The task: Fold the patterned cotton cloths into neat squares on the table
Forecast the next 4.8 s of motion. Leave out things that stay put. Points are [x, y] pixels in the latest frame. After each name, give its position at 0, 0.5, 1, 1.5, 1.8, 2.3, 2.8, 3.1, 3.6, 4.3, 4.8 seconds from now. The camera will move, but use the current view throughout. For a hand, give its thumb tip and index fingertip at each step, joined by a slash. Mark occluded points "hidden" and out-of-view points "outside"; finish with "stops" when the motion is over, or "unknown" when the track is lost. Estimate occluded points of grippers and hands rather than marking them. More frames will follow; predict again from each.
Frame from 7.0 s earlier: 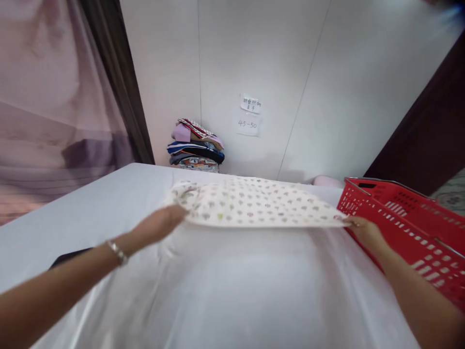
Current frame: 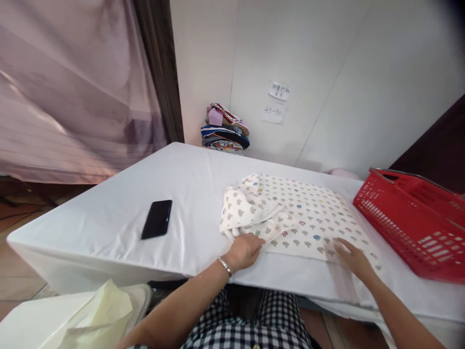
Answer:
white mushroom-patterned cotton cloth: [291, 215] [292, 215] [292, 215] [288, 222] [289, 226] [290, 219] [282, 219] [272, 220] [273, 221] [268, 223] [269, 223]
left hand: [263, 249]/[267, 245] [265, 251]/[263, 248] [265, 250]/[264, 248] [232, 228]/[252, 228] [220, 221]/[241, 223] [222, 161]/[225, 155] [177, 210]/[181, 212] [183, 230]/[193, 226] [184, 236]/[188, 230] [180, 242]/[182, 235] [175, 235]/[183, 236]
right hand: [334, 245]/[334, 240] [285, 217]/[292, 207] [287, 217]/[287, 215] [254, 257]/[246, 251] [250, 298]/[241, 300] [220, 236]/[220, 228] [196, 226]/[199, 224] [187, 235]/[183, 230] [196, 237]/[192, 231] [188, 245]/[176, 245] [183, 249]/[174, 250]

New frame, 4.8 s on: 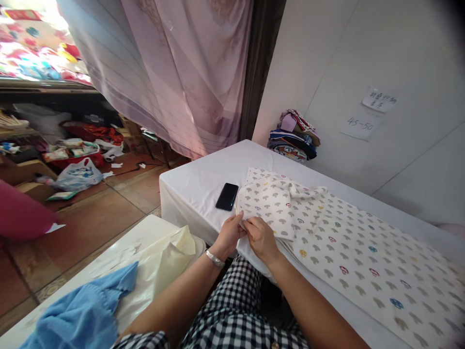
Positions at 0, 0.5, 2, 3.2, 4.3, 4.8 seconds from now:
white mushroom-patterned cotton cloth: [338, 244] [339, 242] [362, 246] [372, 253] [390, 266] [433, 275]
left hand: [245, 212]/[247, 216] [244, 204]/[246, 204] [344, 215]/[359, 215] [322, 277]/[339, 271] [317, 263]/[324, 270] [324, 253]/[332, 256]
right hand: [246, 227]/[239, 223] [258, 234]/[246, 229] [296, 260]/[292, 246] [358, 279]/[350, 269] outside outside

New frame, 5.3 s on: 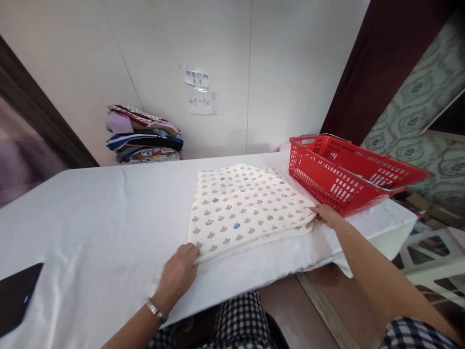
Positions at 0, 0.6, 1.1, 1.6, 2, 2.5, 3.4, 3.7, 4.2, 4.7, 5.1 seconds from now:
white mushroom-patterned cotton cloth: [245, 207] [242, 206] [242, 207] [243, 209] [242, 208] [242, 208] [242, 209] [246, 208] [238, 211] [226, 200] [211, 134]
left hand: [191, 263]/[199, 257] [188, 261]/[196, 258] [195, 259]/[207, 250] [225, 252]/[229, 254] [233, 246]/[240, 245] [238, 250]/[242, 252] [191, 251]/[186, 244] [196, 247]/[196, 252] [167, 229]/[172, 220] [145, 167]/[147, 167] [101, 105]/[100, 104]
right hand: [307, 209]/[312, 210] [305, 218]/[312, 222] [306, 222]/[312, 226] [309, 222]/[314, 226] [288, 236]/[280, 234] [291, 237]/[284, 235] [304, 220]/[308, 220] [305, 218]/[310, 219] [303, 216]/[300, 212] [289, 172]/[286, 170] [293, 137]/[291, 131]

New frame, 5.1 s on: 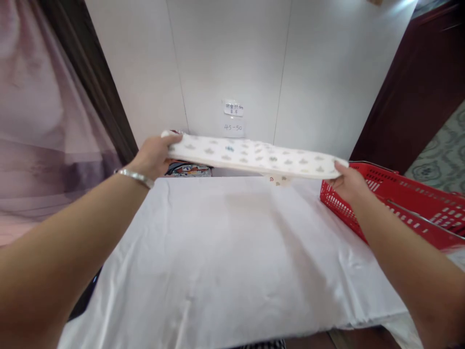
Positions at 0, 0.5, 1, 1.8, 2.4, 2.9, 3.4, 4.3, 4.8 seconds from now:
white mushroom-patterned cotton cloth: [254, 158] [234, 228] [232, 234] stops
left hand: [183, 136]/[182, 135] [167, 255]/[165, 260] [207, 247]/[205, 237] [222, 246]/[222, 235] stops
right hand: [334, 164]/[332, 159] [299, 253]/[298, 256] [300, 233]/[300, 238] [266, 220]/[262, 217] [279, 203]/[278, 195] [279, 201]/[284, 195] [281, 198]/[283, 195] [286, 200]/[286, 195] [274, 211]/[278, 205]

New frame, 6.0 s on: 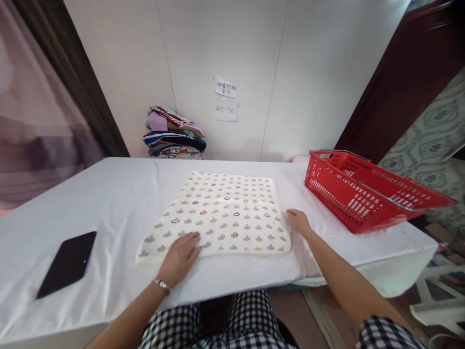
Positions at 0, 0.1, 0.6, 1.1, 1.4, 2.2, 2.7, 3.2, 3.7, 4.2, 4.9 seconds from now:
left hand: [200, 249]/[201, 239] [200, 249]/[200, 240] [199, 248]/[199, 239] [199, 248]/[199, 240] [199, 248]/[199, 240] [199, 248]/[199, 240] [199, 248]/[199, 240] [200, 235]/[200, 230] [192, 210]/[186, 203] [194, 205]/[188, 199] [197, 205]/[191, 198]
right hand: [289, 214]/[284, 212] [284, 208]/[280, 208] [275, 206]/[279, 206] [280, 203]/[280, 203] [281, 204]/[281, 204] [280, 202]/[280, 204] [278, 201]/[278, 207] [273, 201]/[274, 196] [254, 209]/[256, 200] [229, 229]/[226, 215] [221, 217]/[220, 205]

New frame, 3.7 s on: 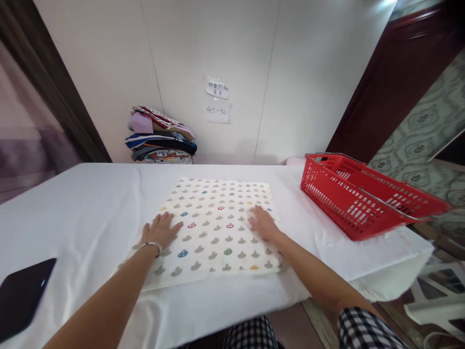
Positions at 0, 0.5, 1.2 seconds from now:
right hand: [249, 219]/[252, 208] [221, 244]/[219, 227] [213, 230]/[212, 216]

